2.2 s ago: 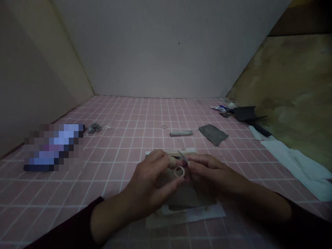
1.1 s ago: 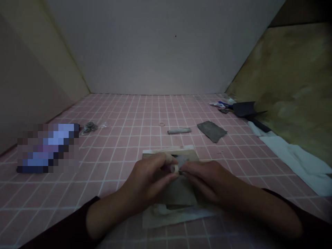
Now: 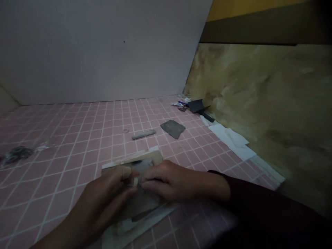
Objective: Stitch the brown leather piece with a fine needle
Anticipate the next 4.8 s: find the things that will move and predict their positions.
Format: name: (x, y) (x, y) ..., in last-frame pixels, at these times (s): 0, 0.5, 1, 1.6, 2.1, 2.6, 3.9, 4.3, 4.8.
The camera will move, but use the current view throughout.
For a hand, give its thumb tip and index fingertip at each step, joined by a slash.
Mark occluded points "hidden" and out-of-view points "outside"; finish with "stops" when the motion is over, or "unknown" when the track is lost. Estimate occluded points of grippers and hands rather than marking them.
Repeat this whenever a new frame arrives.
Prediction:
left hand: (132, 190)/(135, 183) (133, 188)/(133, 187) (135, 186)/(134, 185) (134, 187)/(138, 179) (134, 188)/(136, 180) (134, 187)/(135, 182) (134, 184)/(137, 176) (136, 181)/(137, 177) (134, 185)/(136, 178)
right hand: (145, 188)/(149, 198) (146, 188)/(143, 192) (148, 186)/(142, 191) (144, 187)/(150, 201) (144, 187)/(150, 199) (145, 185)/(147, 196) (146, 183)/(147, 189) (152, 183)/(145, 181) (146, 184)/(154, 197)

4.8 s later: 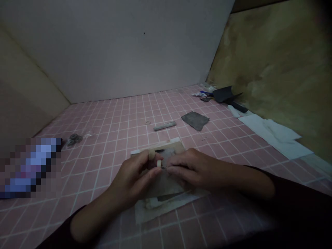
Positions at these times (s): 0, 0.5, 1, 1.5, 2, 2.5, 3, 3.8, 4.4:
right hand: (171, 170)/(179, 182) (171, 170)/(178, 180) (169, 171)/(178, 182) (168, 171)/(178, 186) (169, 172)/(181, 186) (169, 171)/(182, 187) (168, 172)/(176, 188) (169, 171)/(169, 174) (169, 171)/(177, 181)

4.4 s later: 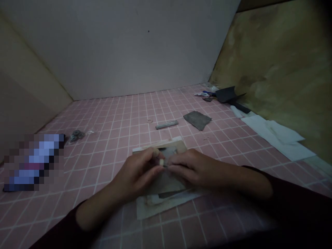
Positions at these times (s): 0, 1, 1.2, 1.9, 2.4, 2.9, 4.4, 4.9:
right hand: (171, 169)/(179, 179) (172, 168)/(175, 175) (171, 169)/(181, 182) (173, 170)/(174, 172) (172, 167)/(175, 172) (178, 168)/(176, 170) (175, 170)/(175, 175) (174, 170)/(178, 174)

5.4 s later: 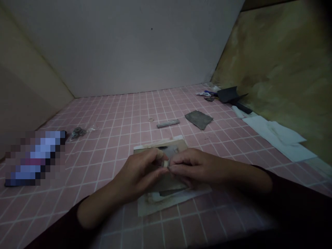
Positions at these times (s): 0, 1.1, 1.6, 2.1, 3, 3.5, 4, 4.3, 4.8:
left hand: (167, 171)/(165, 166) (163, 164)/(163, 157) (167, 167)/(164, 167) (167, 170)/(164, 168) (164, 169)/(167, 162) (161, 164)/(163, 157) (163, 167)/(165, 159) (165, 162)/(163, 162) (165, 165)/(163, 166)
right hand: (172, 170)/(189, 182) (172, 161)/(179, 172) (175, 168)/(180, 175) (173, 169)/(184, 177) (172, 168)/(184, 181) (174, 165)/(189, 174) (172, 166)/(180, 182) (175, 166)/(179, 170) (173, 167)/(180, 173)

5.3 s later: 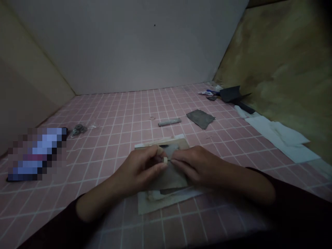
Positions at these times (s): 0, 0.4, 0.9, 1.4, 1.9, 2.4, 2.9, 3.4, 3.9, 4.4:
left hand: (167, 165)/(165, 164) (166, 168)/(169, 162) (165, 166)/(167, 160) (166, 166)/(169, 160) (167, 167)/(169, 161) (167, 167)/(167, 163) (166, 165)/(165, 162) (168, 166)/(167, 163) (166, 164)/(168, 156) (167, 162)/(165, 158)
right hand: (174, 165)/(182, 171) (174, 168)/(185, 180) (174, 168)/(184, 181) (173, 166)/(183, 181) (175, 168)/(185, 182) (174, 168)/(185, 180) (174, 166)/(185, 175) (175, 168)/(186, 177) (176, 164)/(184, 173) (177, 164)/(182, 170)

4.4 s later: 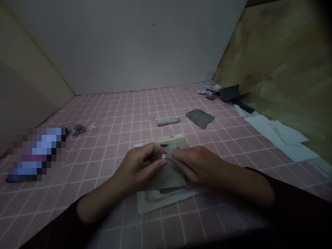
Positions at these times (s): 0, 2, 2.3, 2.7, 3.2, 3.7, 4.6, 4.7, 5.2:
left hand: (166, 162)/(164, 158) (168, 168)/(167, 164) (168, 168)/(168, 162) (166, 164)/(165, 161) stops
right hand: (176, 164)/(181, 169) (173, 167)/(178, 175) (171, 166)/(182, 177) (173, 165)/(180, 172) (175, 165)/(181, 172) (177, 164)/(181, 170) (173, 165)/(184, 175) (175, 163)/(181, 170) (174, 164)/(183, 173)

